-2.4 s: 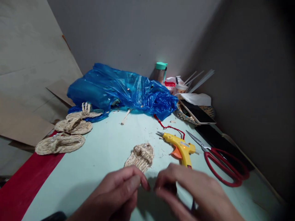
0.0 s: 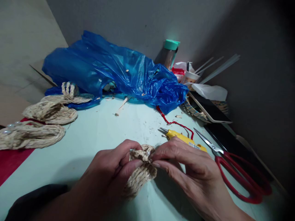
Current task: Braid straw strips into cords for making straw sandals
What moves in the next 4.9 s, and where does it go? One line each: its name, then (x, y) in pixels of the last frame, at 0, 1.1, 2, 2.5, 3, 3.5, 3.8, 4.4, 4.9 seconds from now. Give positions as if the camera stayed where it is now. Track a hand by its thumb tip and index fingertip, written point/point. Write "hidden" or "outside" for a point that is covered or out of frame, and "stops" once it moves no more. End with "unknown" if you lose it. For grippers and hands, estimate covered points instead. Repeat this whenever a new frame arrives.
small woven straw sandal: (141, 170) (141, 170) (143, 196) (143, 196) (143, 196) (143, 196) (143, 196) (143, 196) (131, 165)
small pearl bead: hidden hidden hidden hidden hidden (169, 135) (160, 144) (161, 136) (159, 139)
left hand: (140, 159)/(143, 154) (137, 158)/(140, 153) (130, 137)/(137, 129) (157, 168)/(160, 123) (172, 197)/(198, 142) (140, 147)/(157, 120) (117, 122)/(128, 112) (116, 124)/(124, 119) (126, 144)/(133, 139)
right hand: (157, 163)/(153, 165) (183, 148)/(169, 136) (176, 159)/(162, 149) (160, 174)/(140, 173) (159, 179)/(149, 179) (174, 136)/(171, 138) (164, 143)/(163, 147) (163, 137)/(164, 138) (161, 139)/(162, 140)

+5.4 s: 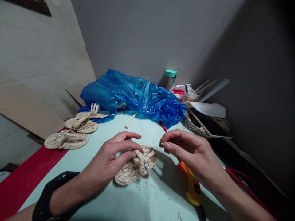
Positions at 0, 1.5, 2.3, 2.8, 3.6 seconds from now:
small woven straw sandal: (136, 166) (135, 182) (136, 181) stops
small pearl bead: (162, 144) (152, 171) (151, 170) (150, 167) (150, 167)
left hand: (135, 151)/(143, 156) (144, 163)/(151, 169) (145, 161)/(150, 167) (142, 159)/(150, 167) (142, 159)/(149, 164)
right hand: (163, 143)/(163, 144) (154, 168)/(154, 175) (155, 167)/(151, 175) (155, 163)/(151, 169) (159, 156)/(153, 156)

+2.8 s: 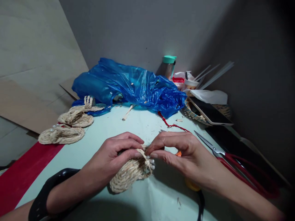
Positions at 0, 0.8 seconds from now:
right hand: (153, 153)/(148, 159) (156, 146)/(150, 146)

